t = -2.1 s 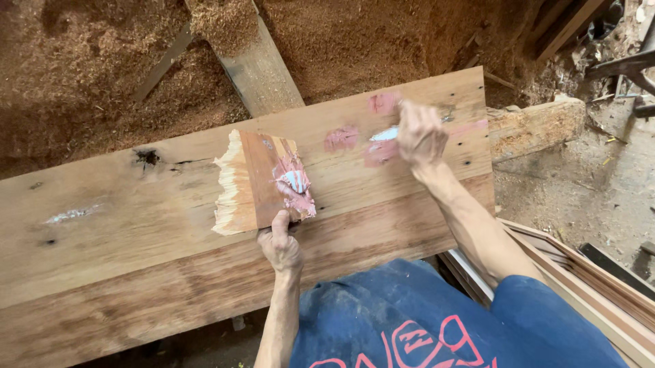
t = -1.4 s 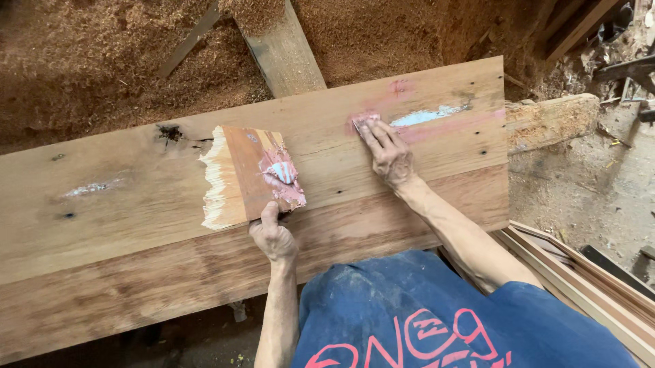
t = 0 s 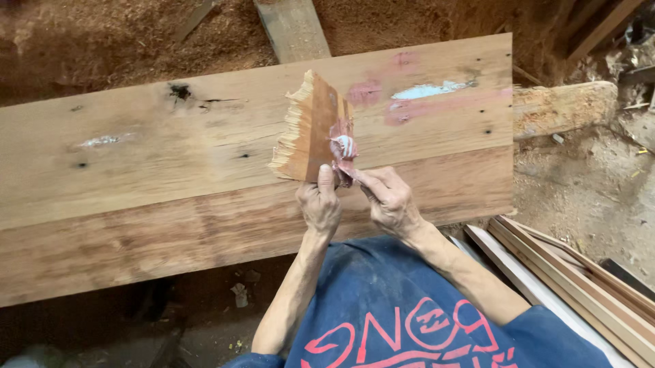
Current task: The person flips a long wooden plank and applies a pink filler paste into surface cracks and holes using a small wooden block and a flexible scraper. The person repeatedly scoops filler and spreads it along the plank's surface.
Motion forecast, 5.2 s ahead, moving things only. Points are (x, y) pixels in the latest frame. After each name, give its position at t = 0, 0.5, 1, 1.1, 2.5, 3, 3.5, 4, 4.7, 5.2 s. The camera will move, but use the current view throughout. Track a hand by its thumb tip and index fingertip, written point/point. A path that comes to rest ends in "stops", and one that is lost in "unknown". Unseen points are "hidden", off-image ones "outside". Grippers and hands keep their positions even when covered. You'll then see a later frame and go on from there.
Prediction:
jagged wooden palette with pink filler: (314, 131) (281, 138) (280, 141) (283, 139) (381, 129) (396, 123) (395, 126) (382, 109) (340, 118) (262, 119)
small flexible scraper: (348, 170) (383, 111) (397, 104) (389, 125) (508, 110) (521, 131) (519, 62) (513, 60) (467, 77) (424, 100)
left hand: (325, 166)/(336, 172) (294, 167)/(311, 186) (292, 170)/(309, 182) (293, 167)/(310, 183) (383, 160)/(390, 166) (400, 152)/(405, 158) (402, 155)/(408, 159) (388, 139)/(394, 143) (349, 146)/(356, 145) (269, 148)/(282, 146)
right hand: (364, 187)/(354, 174) (392, 129)/(384, 112) (397, 120)/(397, 107) (391, 140)/(385, 123) (510, 127)/(506, 109) (526, 151)/(521, 134) (522, 82)/(516, 65) (518, 79)/(511, 64) (457, 94)/(459, 76) (430, 117)/(431, 99)

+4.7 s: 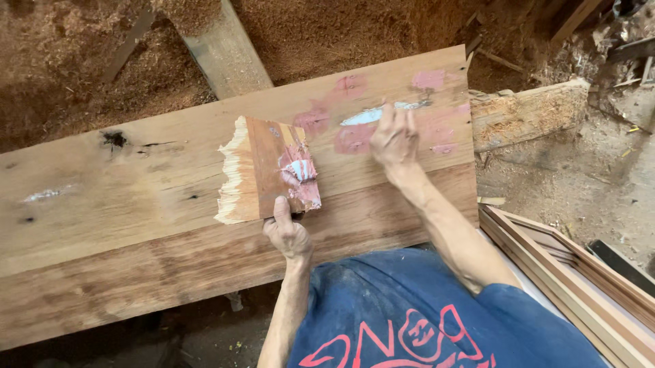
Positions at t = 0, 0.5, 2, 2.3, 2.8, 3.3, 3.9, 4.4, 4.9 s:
jagged wooden palette with pink filler: (266, 171) (189, 184) (212, 227) (237, 223) (222, 205) (228, 210) (237, 210) stops
small flexible scraper: (392, 107) (353, 136) (254, 248) (265, 250) (389, 195) (380, 183) (392, 184) (383, 187) (352, 194)
left hand: (278, 198)/(289, 193) (199, 211)/(215, 205) (228, 257)/(245, 250) (252, 258)/(263, 253) (230, 236)/(239, 228) (235, 240)/(249, 239) (244, 240)/(256, 239) (247, 239)/(262, 238) (243, 243)/(258, 242)
right hand: (385, 124)/(385, 107) (362, 152)/(359, 134) (267, 259)/(257, 247) (274, 263)/(265, 250) (394, 205)/(387, 191) (394, 199)/(380, 185) (407, 197)/(392, 183) (392, 199)/(382, 188) (364, 213)/(352, 198)

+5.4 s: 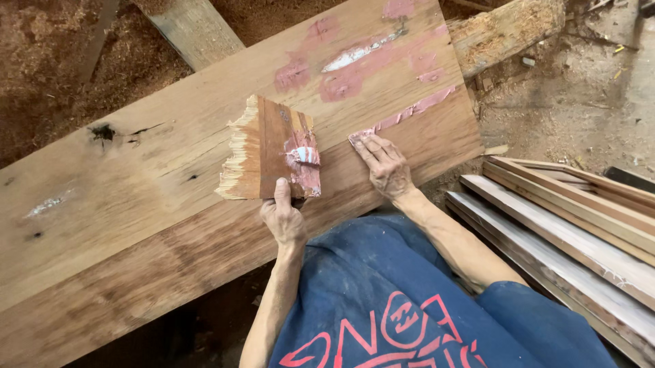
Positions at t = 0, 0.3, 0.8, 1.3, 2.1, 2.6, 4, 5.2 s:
jagged wooden palette with pink filler: (269, 150) (268, 154) (285, 142) (256, 159) (247, 164) (250, 158) (329, 136) (322, 140)
small flexible scraper: (361, 137) (462, 99) (377, 135) (358, 151) (326, 171) (381, 143) (457, 91) (431, 95)
left hand: (280, 184)/(291, 182) (275, 184)/(284, 182) (286, 171)/(295, 166) (265, 189)/(277, 189) (257, 193)/(271, 191) (258, 190)/(270, 188) (336, 164)/(340, 159) (331, 166)/(332, 159)
right hand: (372, 160)/(358, 145) (461, 110)/(462, 95) (381, 153)/(381, 136) (370, 165)/(358, 151) (346, 183)/(326, 173) (381, 156)/(382, 144) (461, 103)/(459, 96) (442, 98)/(437, 93)

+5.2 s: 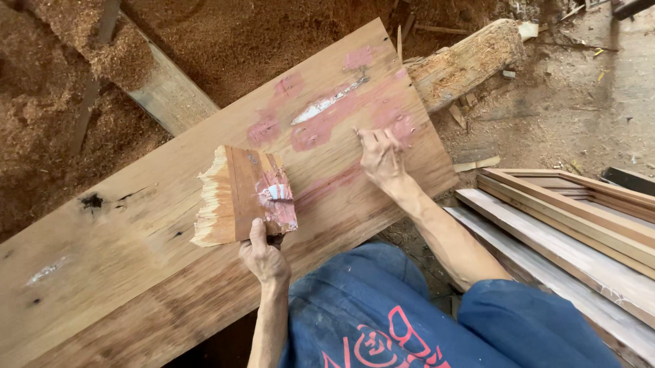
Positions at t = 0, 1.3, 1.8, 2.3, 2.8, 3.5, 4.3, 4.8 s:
jagged wooden palette with pink filler: (244, 196) (182, 227) (156, 228) (149, 236) (148, 238) (156, 242) (146, 240) (149, 250)
small flexible scraper: (358, 133) (292, 137) (282, 147) (284, 134) (303, 149) (199, 252) (276, 209) (273, 203)
left hand: (255, 221)/(259, 212) (195, 254)/(214, 248) (169, 256)/(184, 248) (162, 262)/(180, 251) (155, 264)/(179, 259) (169, 265)/(194, 262) (158, 264)/(184, 270) (159, 273)/(185, 279)
right hand: (368, 135)/(364, 130) (295, 153)/(295, 138) (291, 169)/(281, 152) (285, 150)/(287, 136) (305, 153)/(303, 147) (220, 254)/(202, 250) (284, 218)/(274, 210) (285, 213)/(273, 206)

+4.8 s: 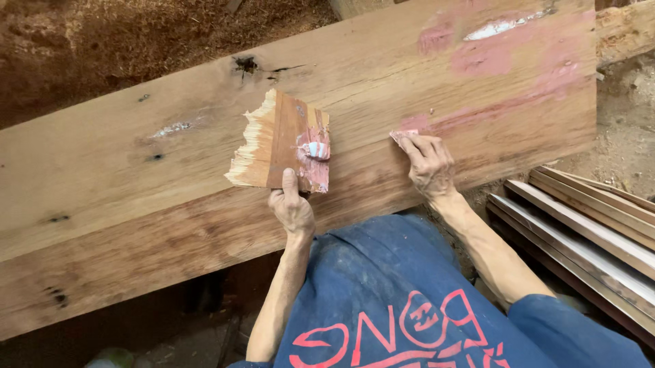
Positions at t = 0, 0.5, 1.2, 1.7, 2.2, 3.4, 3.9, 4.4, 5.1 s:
jagged wooden palette with pink filler: (281, 143) (281, 141) (281, 141) (246, 156) (244, 147) (250, 150) (253, 157) (228, 170) (213, 159)
small flexible scraper: (403, 136) (386, 155) (426, 136) (400, 130) (379, 151) (351, 160) (425, 132) (326, 157) (336, 157)
left hand: (286, 169)/(305, 183) (284, 170)/(300, 174) (283, 171)/(299, 178) (250, 181)/(268, 181) (248, 175)/(268, 183) (256, 180)/(274, 181) (257, 184)/(275, 184) (236, 199)/(254, 193) (220, 189)/(238, 184)
right hand: (411, 149)/(402, 139) (394, 162)/(385, 152) (430, 149)/(429, 142) (405, 140)/(404, 136) (387, 160)/(380, 149) (358, 175)/(349, 164) (427, 134)/(426, 135) (339, 172)/(326, 153) (341, 175)/(334, 161)

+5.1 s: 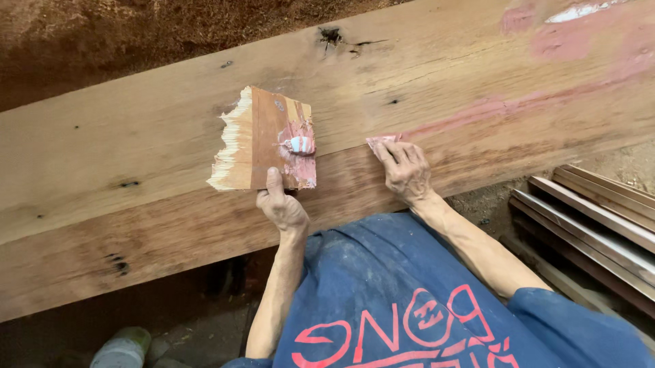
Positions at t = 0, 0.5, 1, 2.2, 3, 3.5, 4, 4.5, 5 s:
jagged wooden palette with pink filler: (264, 140) (276, 144) (263, 144) (257, 143) (260, 139) (277, 177) (217, 191) (207, 188) (148, 183)
small flexible scraper: (381, 143) (368, 152) (373, 142) (335, 155) (340, 164) (313, 196) (284, 212) (230, 211) (295, 175)
left hand: (270, 170)/(285, 165) (280, 173)/(297, 174) (266, 171)/(284, 174) (264, 174)/(281, 175) (259, 167)/(271, 161) (267, 194)/(277, 184) (242, 224)/(252, 216) (222, 227)/(228, 216) (165, 211)/(188, 220)
right hand: (385, 161)/(379, 147) (382, 163)/(370, 151) (372, 154)/(374, 148) (346, 175)/(337, 161) (345, 174)/(342, 160) (325, 202)/(316, 199) (300, 221)/(293, 210) (241, 218)/(235, 205) (300, 186)/(297, 173)

